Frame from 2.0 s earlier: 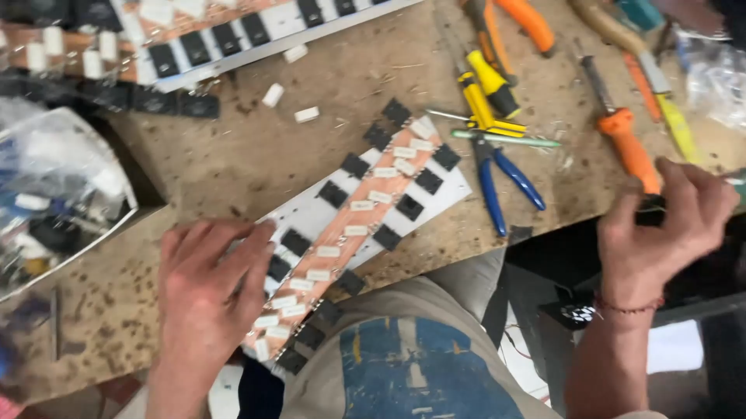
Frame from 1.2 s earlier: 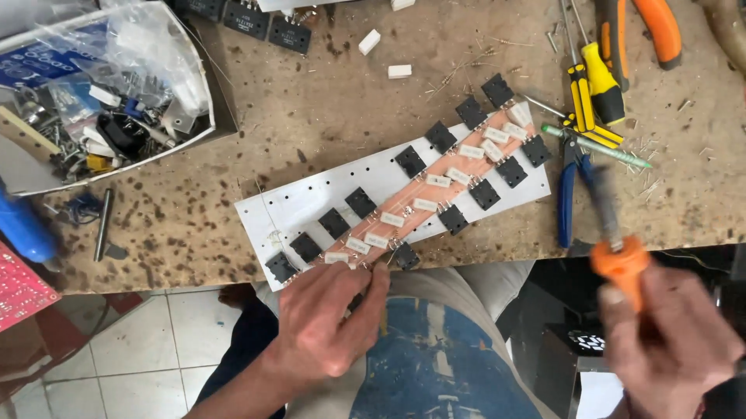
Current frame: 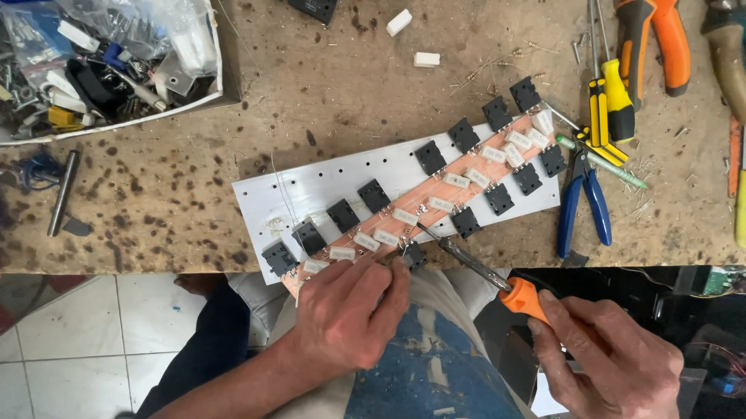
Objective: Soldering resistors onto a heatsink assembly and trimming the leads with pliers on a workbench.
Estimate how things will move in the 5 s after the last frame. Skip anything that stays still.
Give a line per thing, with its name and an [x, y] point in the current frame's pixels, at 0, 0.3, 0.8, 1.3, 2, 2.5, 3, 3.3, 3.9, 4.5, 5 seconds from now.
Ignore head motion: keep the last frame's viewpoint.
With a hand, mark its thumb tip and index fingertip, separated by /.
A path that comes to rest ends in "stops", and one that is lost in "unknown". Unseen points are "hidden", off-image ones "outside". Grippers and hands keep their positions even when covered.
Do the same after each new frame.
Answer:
orange-handled soldering iron: [520, 296] [519, 296] [518, 295] [519, 295] [519, 295] [529, 301] [736, 222] [717, 191] [711, 183] stops
blue-handled cutting pliers: [582, 192] [582, 192] [582, 192] [582, 192] [582, 192] [582, 192] [582, 192] [582, 192] [582, 192] [609, 190] [484, 280]
thin solder wire: [282, 192] [281, 191] [279, 193] [281, 192] [281, 192] [277, 189] [245, 175] [253, 178] [296, 179] [306, 188] [278, 154]
left hand: [397, 261]/[392, 281] [397, 259]/[392, 278] [396, 257]/[396, 269] [405, 259]/[387, 290] [406, 260]/[389, 285] [393, 261]/[396, 266] [324, 223]/[326, 211] [343, 230]/[346, 218] [413, 249]/[405, 216] [394, 243]/[401, 211] [414, 203]/[379, 147]
right hand: [538, 326]/[543, 302] [536, 330]/[541, 300] [540, 340]/[539, 303] [536, 331]/[541, 300] [534, 335]/[540, 302] [542, 331]/[550, 306] [720, 244]/[728, 230] [712, 210]/[719, 204] [690, 216]/[704, 208] [622, 218]/[631, 217] [471, 306]/[462, 307]

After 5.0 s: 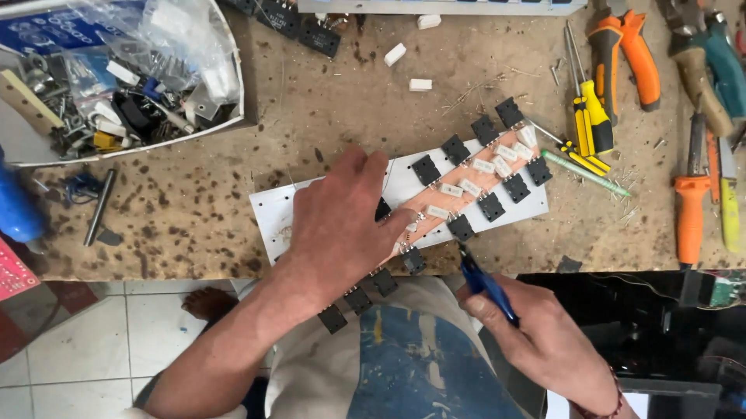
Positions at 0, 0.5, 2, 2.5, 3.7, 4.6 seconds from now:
blue-handled cutting pliers: [483, 283] [456, 272] [457, 265] [453, 261] [467, 301] [458, 274]
copper circuit board with transistors and white resistors: [421, 218] [419, 216] [419, 216] [420, 216] [433, 215] [435, 211]
thin solder wire: [293, 167] [274, 146] [337, 131] [311, 111] [283, 155] hidden
left hand: [414, 209]/[381, 161] [411, 212]/[373, 160] [429, 223]/[456, 190] [410, 208]/[416, 168] [407, 217]/[421, 188] [393, 215]/[395, 181]
right hand: [469, 303]/[462, 307] [436, 292]/[462, 299] [439, 280]/[478, 291] [440, 281]/[475, 286] [482, 293]/[471, 343] [462, 260]/[458, 316]

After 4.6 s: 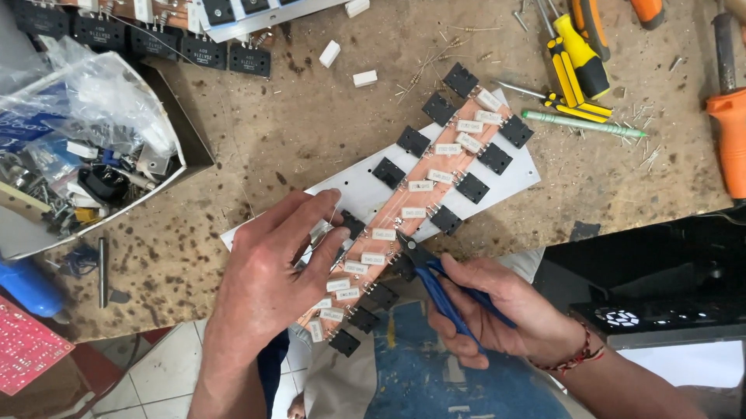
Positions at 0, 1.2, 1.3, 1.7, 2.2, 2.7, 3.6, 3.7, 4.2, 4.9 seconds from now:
orange-handled soldering iron: [730, 109] [730, 109] [730, 109] [730, 109] [730, 109] [730, 109] [730, 109] [730, 109] [730, 109] [565, 261]
blue-handled cutting pliers: [439, 277] [605, 282] [627, 252] [576, 205] [582, 197] [583, 197] [588, 201] stops
thin solder wire: hidden [255, 215] [269, 219] [281, 223] [280, 231] [271, 226] [241, 245] [239, 244] hidden hidden
left hand: [345, 235]/[338, 200] [359, 250]/[354, 214] [371, 245]/[376, 215] [382, 241]/[382, 212] [406, 266]/[392, 247] [387, 253]/[368, 219] [335, 263]/[360, 238] [336, 267]/[359, 235] [360, 277]/[374, 263] [366, 287]/[374, 276]
right hand: [445, 259]/[447, 321] [585, 304]/[586, 285] [594, 261]/[635, 261] [549, 240]/[608, 212] [567, 218]/[608, 196] [566, 212]/[600, 198] [407, 280]/[397, 282] [391, 283]/[383, 279] [745, 159]/outside [566, 279]/[582, 262]

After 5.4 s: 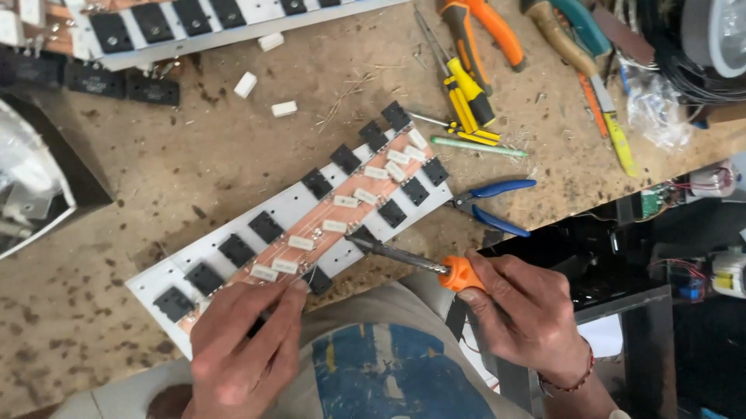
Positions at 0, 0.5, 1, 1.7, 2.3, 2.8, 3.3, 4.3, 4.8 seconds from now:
orange-handled soldering iron: [459, 275] [432, 280] [423, 276] [421, 276] [424, 275] [420, 278] stops
thin solder wire: hidden [153, 266] [151, 265] [145, 267] [143, 268] [143, 268] [144, 267] [140, 267] [137, 268]
left hand: [301, 308]/[301, 294] [291, 288]/[285, 296] [288, 286]/[281, 299] [287, 287]/[279, 292] stops
right hand: [469, 295]/[470, 261] [446, 296]/[450, 262] [435, 292]/[440, 264] [437, 294]/[439, 263] [440, 296]/[442, 262] [438, 296]/[441, 265] [436, 296]/[440, 264] [437, 301]/[440, 268] [441, 306]/[439, 270]

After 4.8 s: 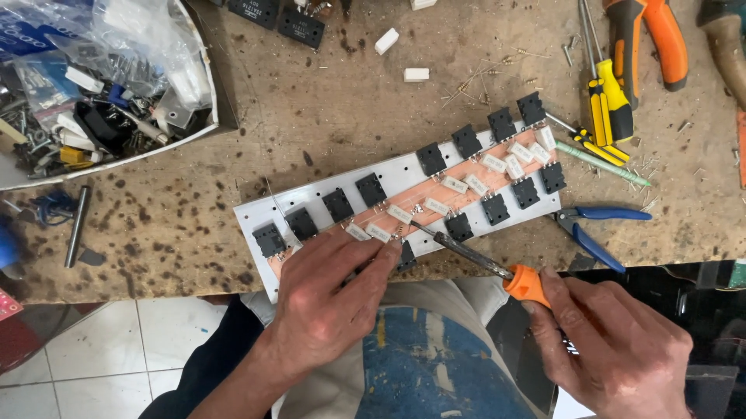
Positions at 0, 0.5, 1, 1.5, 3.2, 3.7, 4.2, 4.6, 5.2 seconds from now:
orange-handled soldering iron: [523, 283] [525, 283] [522, 282] [523, 282] hidden hidden hidden [688, 186] [688, 186]
blue-handled cutting pliers: [591, 227] [591, 227] [591, 227] [591, 227] [591, 227] [591, 227] [591, 227] [590, 239] [622, 245]
thin solder wire: [272, 196] [271, 196] [270, 196] [270, 196] [224, 180] [223, 161] [240, 222] stops
left hand: [397, 251]/[392, 255] [398, 245]/[397, 247] [397, 245]/[399, 241] [401, 243]/[401, 239] [226, 195]/[214, 183] [278, 204]/[264, 178] [287, 256]/[245, 189] [193, 210]/[169, 166] [183, 185]/[169, 155]

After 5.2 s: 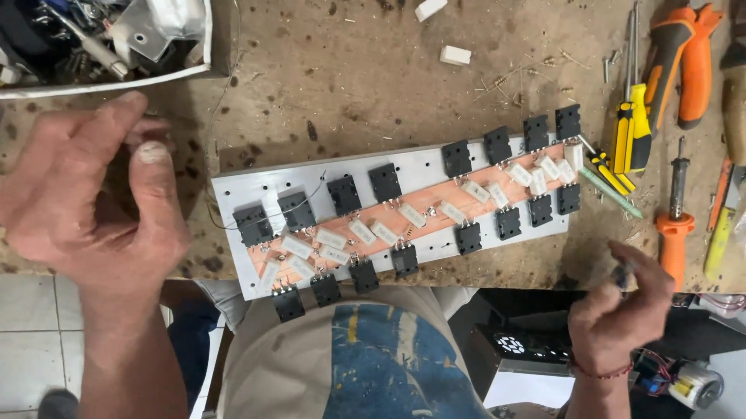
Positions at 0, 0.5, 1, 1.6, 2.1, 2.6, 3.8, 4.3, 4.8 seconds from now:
blue-handled cutting pliers: [622, 278] [470, 260] [461, 253] [469, 246] [461, 249] [474, 267] [631, 229] [629, 225] [630, 242]
thin solder wire: [211, 198] [211, 198] [211, 198] [211, 198] [211, 198] [211, 198] [221, 118] [231, 103] [217, 117]
left hand: [149, 143]/[130, 97] [145, 134]/[139, 97] [150, 125]/[143, 96] [272, 212]/[233, 143] [266, 219]/[230, 143] [257, 220]/[224, 146] [433, 239]/[453, 215] [311, 213]/[317, 178] [251, 203]/[259, 176]
right hand: [604, 279]/[625, 266] [456, 282]/[471, 230] [444, 268]/[460, 236] [455, 262]/[469, 226] [453, 261]/[465, 229] [480, 289]/[489, 247] [631, 223]/[649, 213] [634, 217]/[646, 210] [635, 231]/[652, 216]

